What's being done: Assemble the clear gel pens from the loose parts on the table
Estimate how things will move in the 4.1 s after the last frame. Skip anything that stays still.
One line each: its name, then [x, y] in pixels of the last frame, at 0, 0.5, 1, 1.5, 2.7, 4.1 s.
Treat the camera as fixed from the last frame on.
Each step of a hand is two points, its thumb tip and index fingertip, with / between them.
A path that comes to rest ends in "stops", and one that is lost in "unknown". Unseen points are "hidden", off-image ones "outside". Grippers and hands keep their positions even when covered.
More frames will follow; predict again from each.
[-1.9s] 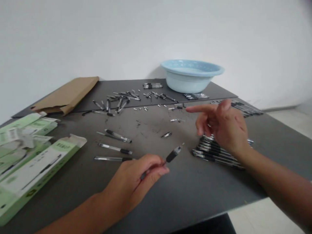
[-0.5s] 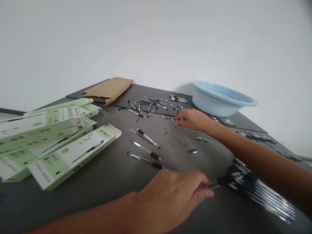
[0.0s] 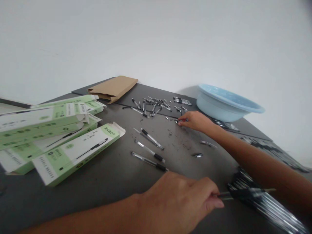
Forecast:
clear gel pen with black grip: [227, 195] [227, 195] [213, 182] [204, 177] [206, 185] [217, 186]
silver cone pen tip: [176, 122] [176, 122] [200, 118] [268, 159] [264, 172] [251, 175]
left hand: [222, 210]/[214, 199] [221, 210]/[213, 201] [210, 192]/[208, 193] [205, 184]/[202, 188] [207, 192]/[203, 198] [211, 194]/[208, 199]
right hand: [179, 123]/[178, 121] [178, 124]/[179, 123] [203, 120]/[194, 118] [261, 159]/[249, 156] [253, 178]/[255, 169] [242, 178]/[245, 173]

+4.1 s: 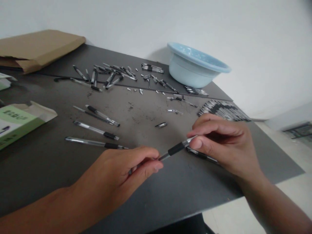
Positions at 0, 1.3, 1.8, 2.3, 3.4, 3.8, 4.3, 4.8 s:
clear gel pen with black grip: [163, 157] [163, 167] [164, 163] [167, 169] [163, 162] [161, 158] [154, 144] [150, 138]
silver cone pen tip: [191, 140] [183, 144] [177, 143] [179, 144] [174, 142] [170, 136] [158, 117] [153, 110]
clear pen cap with black clip: [161, 125] [161, 125] [161, 125] [161, 125] [161, 125] [161, 125] [161, 125] [172, 119]
left hand: [159, 164]/[158, 168] [161, 174]/[163, 183] [160, 170]/[163, 183] unknown
right hand: [185, 144]/[187, 138] [183, 149]/[163, 137] [192, 170]/[171, 134] [176, 165]/[173, 136] [172, 154]/[169, 148] [192, 114]/[184, 100] [163, 129]/[157, 124] [167, 126]/[168, 116]

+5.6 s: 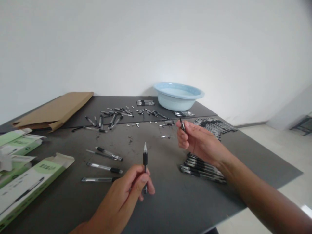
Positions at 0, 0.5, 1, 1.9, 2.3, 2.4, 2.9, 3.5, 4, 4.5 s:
clear gel pen with black grip: [145, 168] [147, 169] [148, 170] [150, 174] [151, 177] [151, 178] [152, 178] [156, 177] [165, 171] [172, 172]
silver cone pen tip: [145, 147] [149, 149] [153, 152] [156, 150] [157, 151] [157, 152] [158, 153] [163, 153] [173, 149] hidden
clear pen cap with black clip: [183, 125] [182, 88] hidden hidden hidden hidden hidden hidden hidden hidden
right hand: [185, 122]/[176, 126] [181, 88]/[183, 88] [185, 83]/[183, 79] [152, 135]/[149, 132] [138, 130]/[142, 128] [138, 130]/[141, 128] [137, 129]/[140, 126] [133, 129]/[133, 127] [103, 131]/[100, 129] [107, 141]/[105, 135]

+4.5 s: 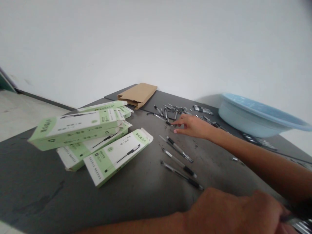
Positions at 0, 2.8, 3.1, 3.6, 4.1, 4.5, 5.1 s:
clear gel pen with black grip: [292, 219] [248, 192] [249, 186] [254, 196] [253, 198] [256, 201] [270, 199]
silver cone pen tip: hidden [276, 177] [267, 167] [279, 192] [279, 199] [284, 203] hidden
clear pen cap with black clip: hidden [206, 109] [289, 165] outside outside outside [302, 202]
left hand: outside/[281, 222] [249, 205]/[248, 205] [255, 196]/[257, 210] [256, 200]/[259, 212] [248, 202]/[263, 209] [252, 205]/[262, 209] [249, 202]/[256, 197]
right hand: [175, 132]/[171, 125] [210, 112]/[204, 112] [298, 161]/[269, 161] outside outside outside outside/[311, 196]

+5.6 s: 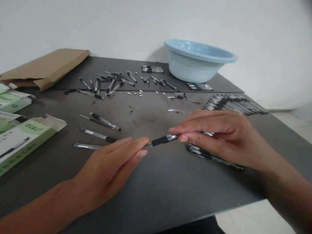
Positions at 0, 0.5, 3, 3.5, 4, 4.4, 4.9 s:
clear gel pen with black grip: [150, 144] [153, 156] [151, 70] stops
clear pen cap with black clip: [172, 137] [183, 146] hidden hidden hidden hidden hidden
left hand: [142, 154]/[152, 145] [143, 165]/[149, 171] [145, 163]/[140, 168] [152, 166]/[143, 173] [155, 173]/[144, 178] [156, 179]/[146, 180] [153, 172]/[143, 180]
right hand: [181, 142]/[169, 134] [165, 180]/[153, 147] [154, 73]/[155, 69] [181, 114]/[180, 112] [181, 116]/[180, 114] [180, 116]/[178, 113] [173, 113]/[162, 114]

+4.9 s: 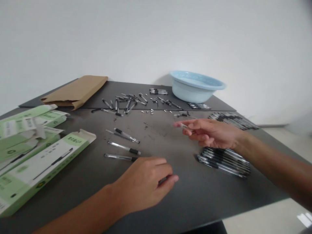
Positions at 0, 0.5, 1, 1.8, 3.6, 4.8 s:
clear pen cap: [186, 127] hidden hidden [184, 147] [218, 138] [199, 142]
left hand: [173, 177]/[165, 185] [173, 177]/[165, 186] [173, 178]/[164, 185] [172, 150]/[170, 141] [154, 139]/[159, 143] [167, 150]/[172, 143]
right hand: [187, 128]/[176, 128] [183, 119]/[182, 123] [179, 127]/[177, 127] [174, 149]/[173, 155] [199, 142]/[194, 140] [191, 145]/[178, 143]

